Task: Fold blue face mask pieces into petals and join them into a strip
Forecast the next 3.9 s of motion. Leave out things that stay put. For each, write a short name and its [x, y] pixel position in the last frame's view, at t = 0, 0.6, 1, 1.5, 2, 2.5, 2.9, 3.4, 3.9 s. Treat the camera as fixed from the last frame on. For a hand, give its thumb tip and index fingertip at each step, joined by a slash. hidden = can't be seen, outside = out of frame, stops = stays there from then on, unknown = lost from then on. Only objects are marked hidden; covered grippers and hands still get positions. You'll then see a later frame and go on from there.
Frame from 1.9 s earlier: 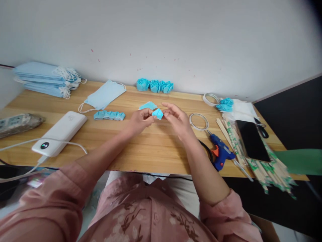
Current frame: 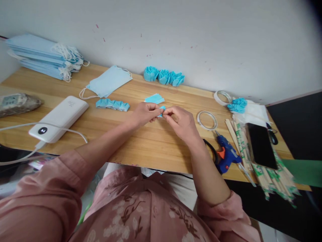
folded blue mask petal: [162, 111] [167, 106] [166, 107] [168, 110] [169, 109] [169, 111] [169, 111] [167, 114] [166, 103]
left hand: [164, 110]/[158, 116] [167, 112]/[161, 114] [164, 111]/[159, 114] [167, 114]/[161, 117] [165, 109]/[160, 114] [165, 111]/[160, 115] [167, 115]/[163, 117] [167, 117]/[161, 120] [165, 107]/[158, 112]
right hand: [165, 116]/[163, 117] [168, 111]/[170, 99] [173, 107]/[173, 96] [168, 111]/[167, 101] [169, 111]/[167, 102] [167, 111]/[166, 102] [167, 111]/[166, 101] [168, 109]/[168, 100] [170, 108]/[167, 108]

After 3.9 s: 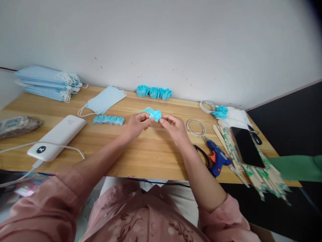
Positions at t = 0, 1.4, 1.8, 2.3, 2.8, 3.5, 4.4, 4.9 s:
left hand: [155, 119]/[150, 124] [156, 122]/[152, 126] [155, 120]/[150, 125] [156, 121]/[151, 125] [158, 123]/[154, 126] stops
right hand: [160, 120]/[158, 120] [167, 113]/[162, 109] [160, 120]/[160, 111] [160, 121]/[158, 111] [167, 113]/[163, 109] [179, 107]/[172, 103] [188, 134]/[185, 136] [188, 132]/[186, 133]

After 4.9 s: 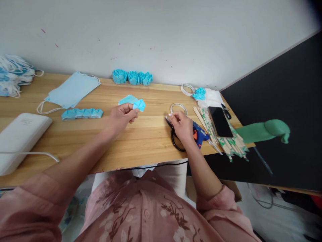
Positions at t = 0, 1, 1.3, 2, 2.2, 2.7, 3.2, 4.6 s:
small white tape piece: [171, 115] [139, 119] [140, 120] [141, 120] [135, 131] [146, 103] [144, 106] [144, 106]
right hand: [172, 116]/[170, 117] [144, 122]/[138, 122] [142, 123]/[136, 122] [143, 120]/[143, 122] [139, 127]/[140, 131] [147, 103]/[148, 105] [144, 107]/[147, 108] [144, 106]/[147, 108]

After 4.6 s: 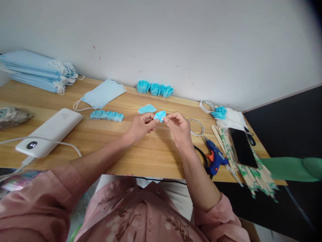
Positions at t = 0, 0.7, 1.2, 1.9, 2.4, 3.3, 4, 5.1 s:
small white tape piece: hidden hidden hidden hidden hidden [172, 127] hidden [187, 104]
right hand: [164, 118]/[166, 120] [163, 119]/[166, 120] [165, 117]/[169, 110] [202, 113]/[198, 109] [186, 134]/[183, 133] [175, 128]/[172, 129] [169, 130]/[163, 127] [189, 116]/[185, 106]

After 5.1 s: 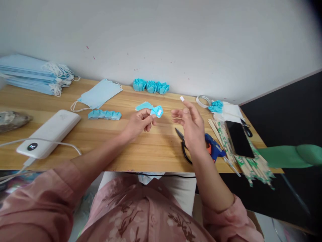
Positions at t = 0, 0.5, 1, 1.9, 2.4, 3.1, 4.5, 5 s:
small white tape piece: [182, 98] [162, 92] [159, 94] [167, 96] [163, 98] [159, 99] [166, 96] [158, 116]
right hand: [184, 110]/[180, 101] [157, 114]/[161, 93] [158, 115]/[158, 95] [162, 112]/[166, 96] [157, 115]/[163, 97] [155, 116]/[159, 99] [155, 118]/[165, 97] [160, 116]/[160, 118]

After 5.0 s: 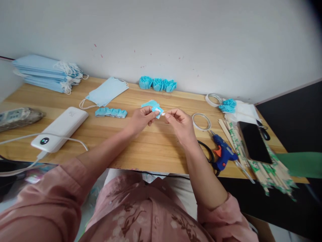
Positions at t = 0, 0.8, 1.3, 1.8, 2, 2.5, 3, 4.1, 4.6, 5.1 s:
folded blue mask petal: [158, 112] [158, 114] [158, 114] [158, 115] [159, 115] [158, 113] [158, 113] [163, 113] [165, 112] [166, 117]
left hand: [160, 112]/[155, 117] [161, 115]/[156, 119] [161, 116]/[155, 119] [161, 115]/[156, 120] [161, 116]/[157, 120] [160, 119]/[158, 110] [160, 117]/[157, 107] [159, 117]/[157, 102] [161, 116]/[158, 120] [164, 120]/[160, 123]
right hand: [166, 114]/[165, 116] [163, 120]/[163, 123] [163, 120]/[163, 123] [163, 120]/[163, 123] [164, 119]/[163, 122] [164, 118]/[162, 120] [170, 114]/[166, 118] [162, 118]/[163, 105] [166, 114]/[167, 104] [170, 110]/[167, 105]

